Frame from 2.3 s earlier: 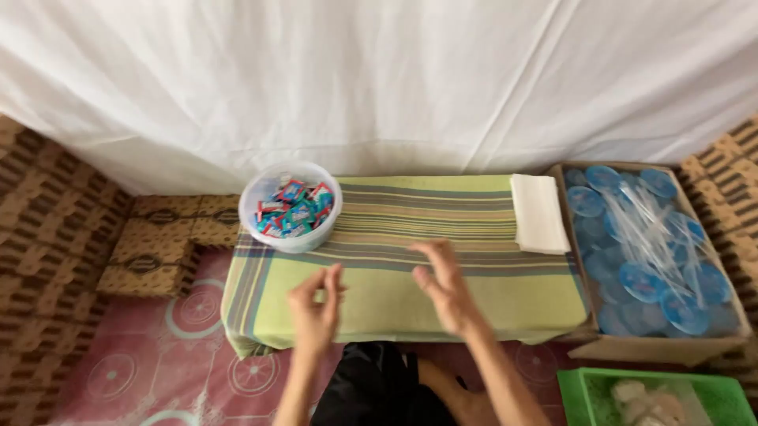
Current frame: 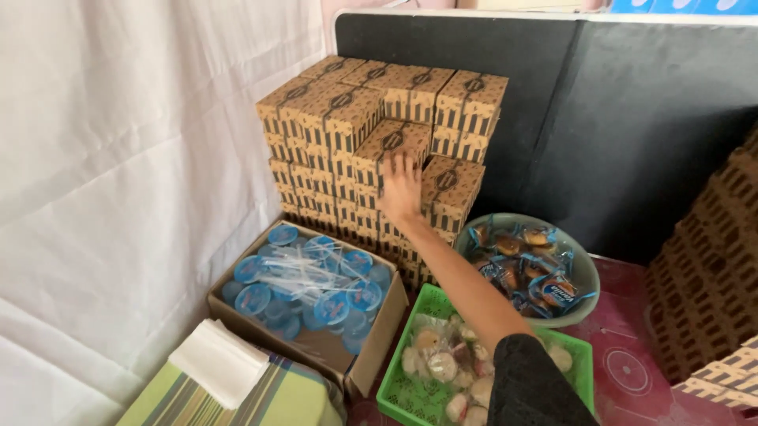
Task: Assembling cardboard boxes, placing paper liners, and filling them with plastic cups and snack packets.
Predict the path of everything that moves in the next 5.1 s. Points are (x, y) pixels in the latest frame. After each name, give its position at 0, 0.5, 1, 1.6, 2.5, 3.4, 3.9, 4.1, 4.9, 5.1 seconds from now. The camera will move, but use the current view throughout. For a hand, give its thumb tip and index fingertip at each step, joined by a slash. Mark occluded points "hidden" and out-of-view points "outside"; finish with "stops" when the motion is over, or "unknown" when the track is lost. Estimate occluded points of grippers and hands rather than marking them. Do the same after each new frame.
brown patterned cardboard snack box: (392, 149) (383, 165) (298, 262) outside outside outside outside outside outside outside
right hand: (387, 195)/(390, 153) (387, 212)/(376, 176) (327, 315)/(305, 286) outside outside outside outside outside outside outside

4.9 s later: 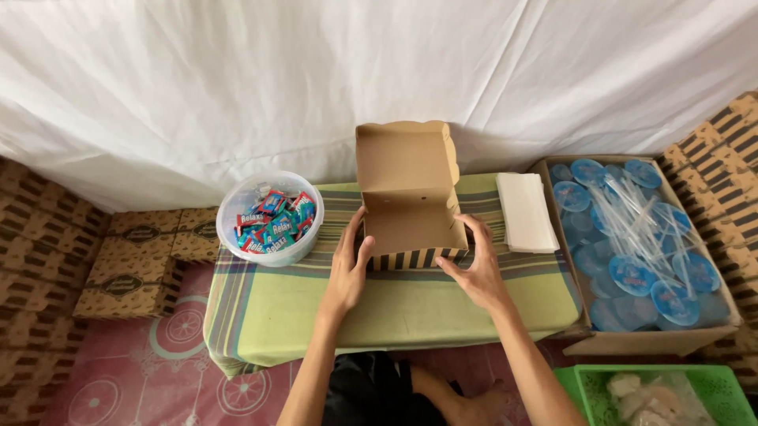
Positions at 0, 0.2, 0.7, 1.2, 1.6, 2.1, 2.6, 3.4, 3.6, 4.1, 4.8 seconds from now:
white paper liner: (526, 212) (526, 212) (526, 212) (521, 209) (522, 212) (527, 208) (505, 203) (383, 225) (385, 224) (394, 205) (416, 205)
left hand: (368, 237)/(363, 209) (379, 244)/(363, 208) (400, 262)/(369, 212) (399, 260)/(368, 211) (397, 261)/(366, 211) (398, 261)/(365, 211) (390, 259)/(370, 224) (398, 284)/(385, 245) (398, 284)/(383, 247) (396, 272)/(384, 243) (385, 261)/(373, 228)
right hand: (433, 259)/(454, 214) (439, 259)/(455, 213) (515, 256)/(525, 224) (522, 254)/(525, 226) (523, 253)/(524, 243) (528, 240)/(530, 245) (505, 238)/(505, 255) (414, 255)/(422, 221) (402, 233)/(407, 221) (415, 210)/(425, 217) (431, 167)/(436, 165)

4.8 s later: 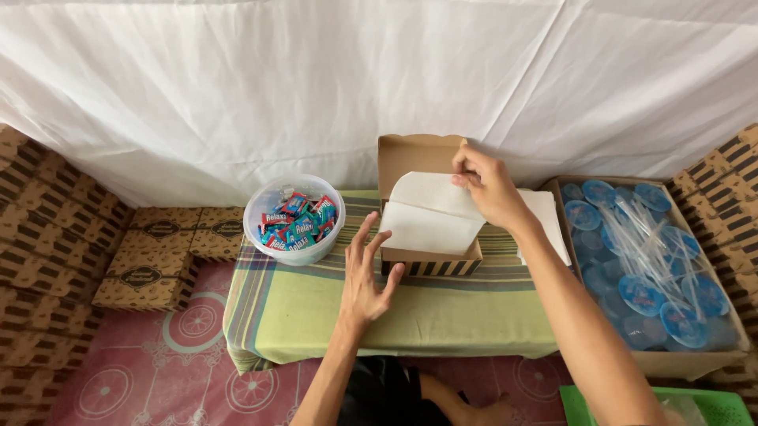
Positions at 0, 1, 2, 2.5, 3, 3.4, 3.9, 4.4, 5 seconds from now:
white paper liner: (432, 214) (420, 230) (422, 223) (422, 224) (421, 224) (422, 225) stops
left hand: (404, 264)/(393, 233) (401, 250)/(394, 248) (400, 251)/(391, 248) (400, 251)/(392, 249) (400, 252)/(392, 249) (400, 252)/(392, 249) (400, 251)/(392, 249) (401, 254)/(395, 248) (401, 256)/(398, 246)
right hand: (451, 178)/(456, 176) (432, 207)/(438, 208) (404, 242)/(390, 214) (395, 236)/(394, 230) (407, 239)/(409, 244) (409, 243)/(416, 249) (417, 223)/(415, 216) (474, 222)/(465, 205) (640, 321)/(683, 302)

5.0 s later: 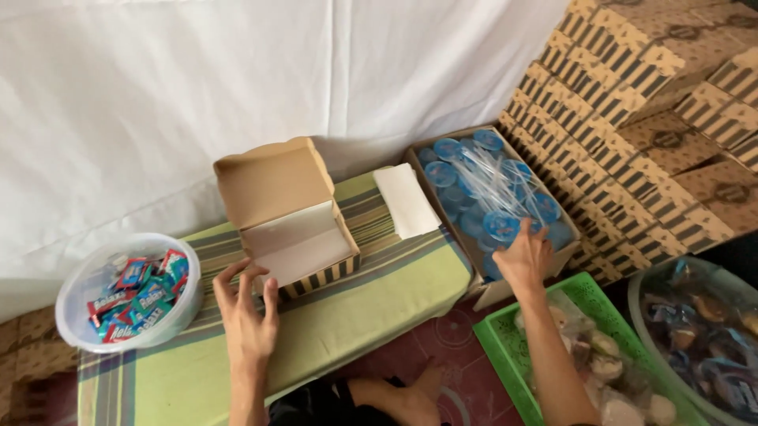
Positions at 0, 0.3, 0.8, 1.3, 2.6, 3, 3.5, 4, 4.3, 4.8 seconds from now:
clear plastic cup with blue lid: (494, 265) (491, 266) (493, 240) (460, 228) (367, 258) (356, 265) (353, 261) (357, 254) (347, 241) (305, 265)
left hand: (274, 282)/(268, 272) (271, 282)/(266, 274) (269, 281)/(265, 274) (270, 282)/(266, 275) (266, 279)/(262, 276) (266, 279)/(262, 277) (265, 278)/(262, 277) (265, 279)/(262, 277) (270, 285)/(259, 277) (305, 303)/(264, 285)
right hand: (504, 247)/(526, 219) (496, 256)/(521, 222) (505, 242)/(531, 229) (486, 252)/(482, 238) (370, 248)/(339, 248) (369, 244)/(330, 253) (352, 243)/(351, 228) (355, 238)/(349, 223) (352, 229)/(341, 217) (292, 257)/(311, 229)

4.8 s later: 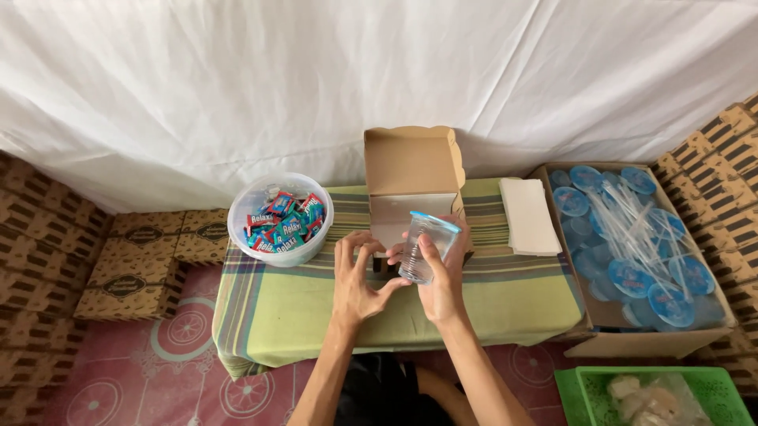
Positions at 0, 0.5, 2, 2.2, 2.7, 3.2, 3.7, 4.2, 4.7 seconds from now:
clear plastic cup with blue lid: (426, 247) (424, 247) (422, 247) (423, 248) (421, 249) (441, 237) (424, 218) (391, 227) (385, 233)
left hand: (417, 282)/(385, 253) (413, 278)/(385, 255) (418, 286)/(386, 251) (417, 286)/(385, 250) (416, 285)/(385, 250) (394, 257)/(380, 244) (369, 240)/(372, 233) (369, 240)/(364, 214) (370, 238)/(378, 211)
right hand: (424, 236)/(444, 217) (421, 239)/(444, 220) (433, 236)/(441, 209) (433, 238)/(441, 210) (431, 241)/(437, 212) (434, 230)/(450, 206) (407, 210)/(426, 189) (381, 225)/(406, 204) (376, 236)/(397, 207)

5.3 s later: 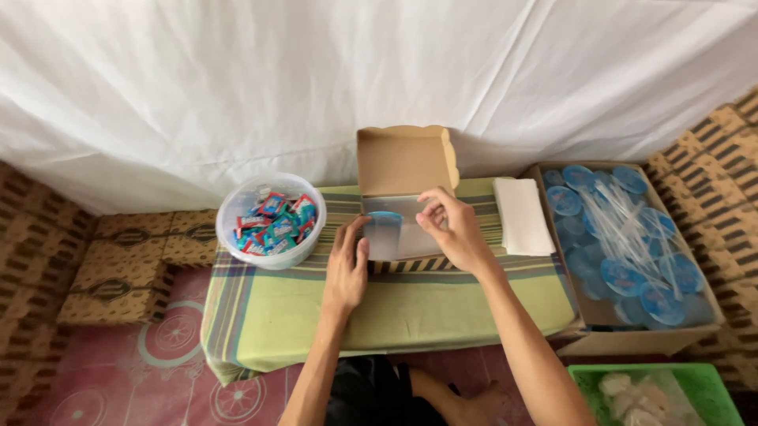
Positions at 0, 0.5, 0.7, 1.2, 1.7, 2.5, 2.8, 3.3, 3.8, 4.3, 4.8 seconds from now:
clear wrapped straw: hidden hidden hidden hidden (645, 260) (509, 211) (484, 222) (466, 235) (468, 239) (467, 234) (463, 234)
left hand: (362, 240)/(373, 217) (364, 242)/(372, 220) (366, 239)/(372, 219) (367, 241)/(373, 221) (367, 239)/(374, 220) (368, 242)/(374, 221) (368, 240)/(374, 220) (380, 241)/(379, 221) (435, 247)/(436, 238) (438, 231)/(435, 231) (431, 229)/(431, 225)
right hand: (416, 221)/(418, 205) (555, 246)/(559, 239) (595, 269)/(600, 262) (630, 276)/(639, 263) (625, 277)/(626, 278) (525, 240)/(534, 236) (506, 241)/(507, 237) (502, 239)/(496, 240) stops

